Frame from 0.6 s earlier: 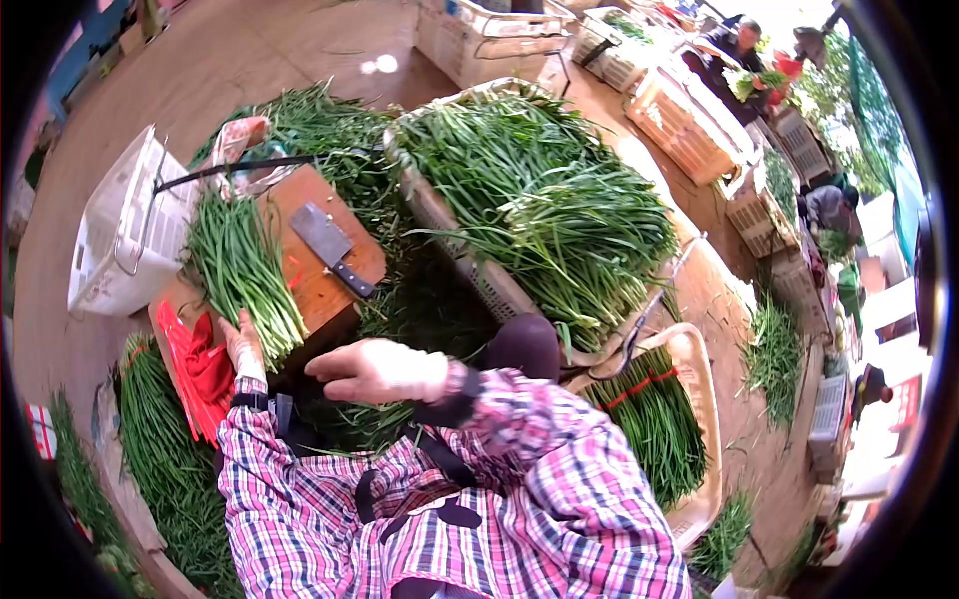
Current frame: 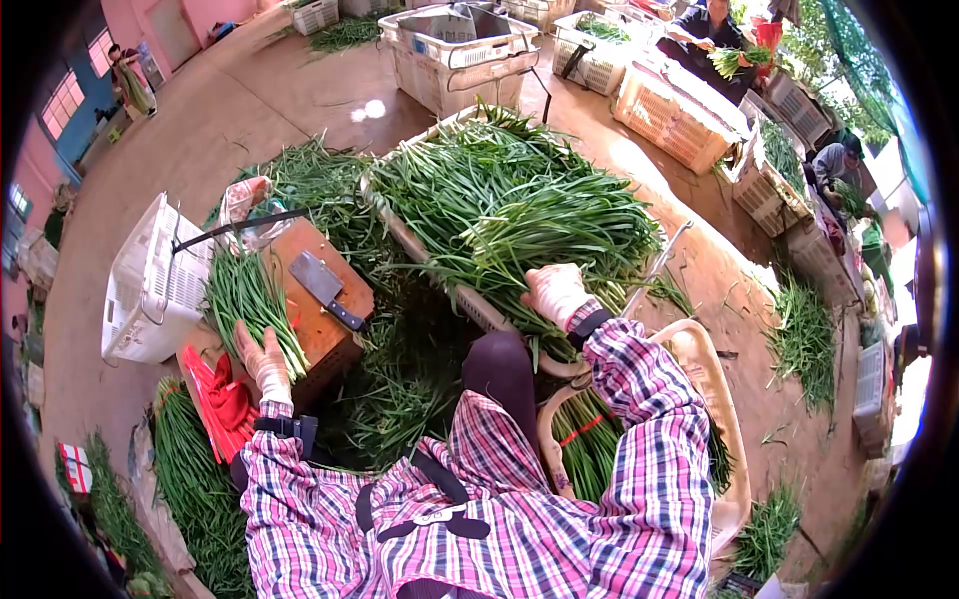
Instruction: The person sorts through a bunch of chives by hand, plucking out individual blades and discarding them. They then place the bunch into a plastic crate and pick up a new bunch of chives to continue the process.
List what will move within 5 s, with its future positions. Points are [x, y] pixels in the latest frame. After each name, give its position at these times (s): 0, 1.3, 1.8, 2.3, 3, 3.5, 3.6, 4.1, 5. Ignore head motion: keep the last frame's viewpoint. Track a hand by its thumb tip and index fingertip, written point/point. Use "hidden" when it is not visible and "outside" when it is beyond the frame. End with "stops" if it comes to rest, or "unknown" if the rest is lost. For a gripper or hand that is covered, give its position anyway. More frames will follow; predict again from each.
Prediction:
bunch of green chives: [551, 232] [563, 222] [594, 214] [463, 180] [366, 318] [317, 320] [314, 325] [281, 286] [264, 259]
left hand: [264, 330]/[236, 319] [556, 221]/[532, 200] [550, 230]/[547, 196] [438, 285]/[457, 260] [343, 317]/[381, 302] [324, 377]/[350, 348] [338, 395]/[362, 367] [283, 358]/[293, 324] [280, 281]/[281, 250]
right hand: [525, 296]/[542, 287] [543, 241]/[524, 236] [525, 248]/[533, 234] [503, 310]/[518, 261] [480, 334]/[490, 295] [387, 372]/[384, 319] [350, 387]/[339, 341] [271, 324]/[267, 307] [259, 297]/[249, 273]

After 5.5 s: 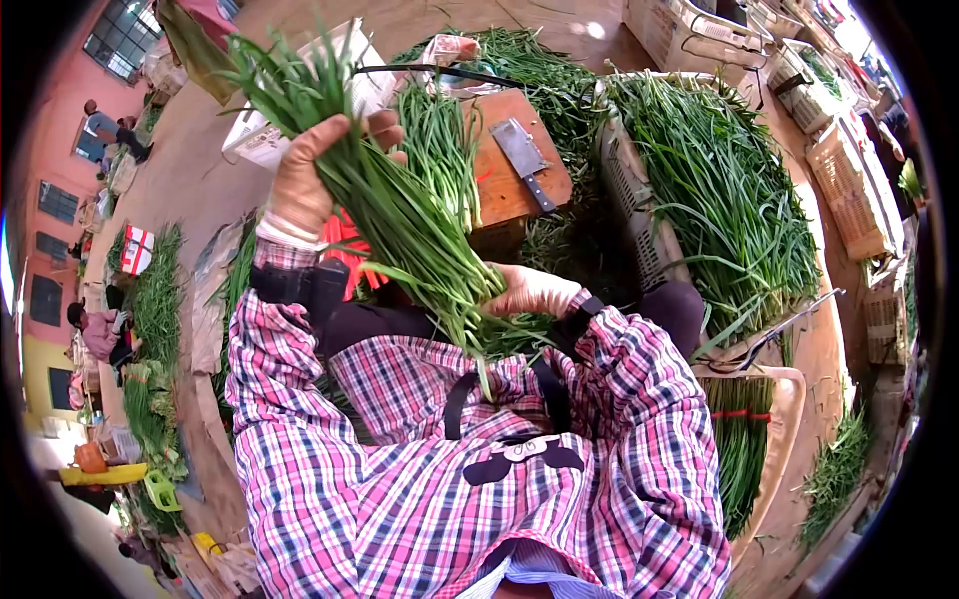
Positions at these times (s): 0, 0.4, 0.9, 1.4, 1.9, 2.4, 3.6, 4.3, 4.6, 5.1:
bunch of green chives: [382, 195] [316, 246] [319, 238] [332, 242] [342, 238] [343, 224] [349, 232] [330, 239] [343, 244] [333, 244]
left hand: [338, 119]/[374, 118] [233, 179]/[252, 174] [238, 194]/[263, 189] [247, 214]/[269, 202] [242, 215]/[263, 201] [232, 215]/[253, 199] [251, 278]/[269, 253] [237, 261]/[253, 239] [241, 258]/[256, 237] [234, 271]/[248, 250]
right hand: [475, 311]/[468, 278] [522, 319]/[528, 321] [434, 316]/[449, 272] [435, 350]/[434, 338] [548, 339]/[549, 331] [443, 313]/[448, 263] [439, 274]/[432, 258] [529, 336]/[530, 311] [459, 311]/[457, 266] [491, 326]/[488, 324]

